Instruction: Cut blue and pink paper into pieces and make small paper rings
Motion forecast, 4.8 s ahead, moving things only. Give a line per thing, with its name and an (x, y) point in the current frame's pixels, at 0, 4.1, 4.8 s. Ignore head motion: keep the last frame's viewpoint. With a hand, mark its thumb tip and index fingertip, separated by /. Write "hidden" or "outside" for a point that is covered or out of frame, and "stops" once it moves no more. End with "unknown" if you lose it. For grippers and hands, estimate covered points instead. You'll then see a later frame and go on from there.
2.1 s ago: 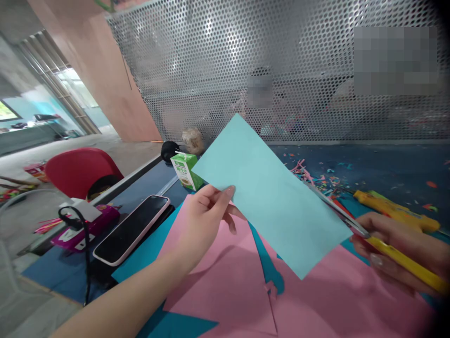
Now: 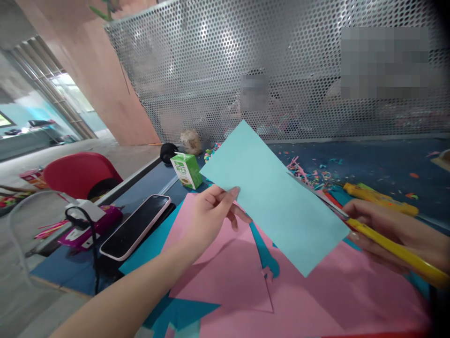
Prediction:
light blue paper sheet: (276, 197) (296, 231) (303, 237)
yellow-handled scissors: (359, 226) (351, 235) (350, 236)
left hand: (242, 187)/(237, 200) (266, 211)/(256, 215) (267, 216)/(261, 219)
right hand: (335, 227)/(345, 232) (326, 247)/(341, 240) unknown

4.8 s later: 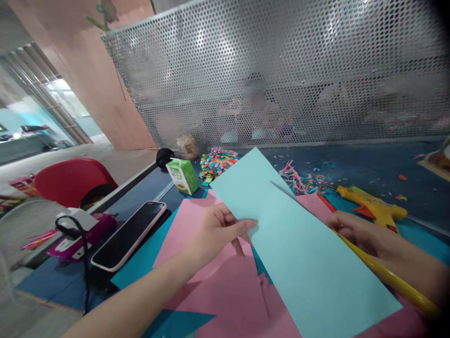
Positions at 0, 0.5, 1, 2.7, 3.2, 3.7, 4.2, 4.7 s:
light blue paper sheet: (297, 242) (298, 246) (301, 249) (306, 268) (296, 282) (185, 261) (197, 231) (197, 231)
yellow-handled scissors: (343, 240) (342, 241) (342, 241) hidden (329, 252) (333, 238) (324, 231) (327, 231)
thin light blue paper strip: hidden hidden hidden hidden hidden (280, 232) (289, 238) (284, 230)
left hand: (262, 221)/(256, 225) (270, 235)/(262, 236) (273, 244)/(263, 246) (287, 282)/(285, 250) (294, 322)/(290, 282) (186, 231)/(177, 234) (278, 226)/(263, 203) (274, 215)/(269, 191)

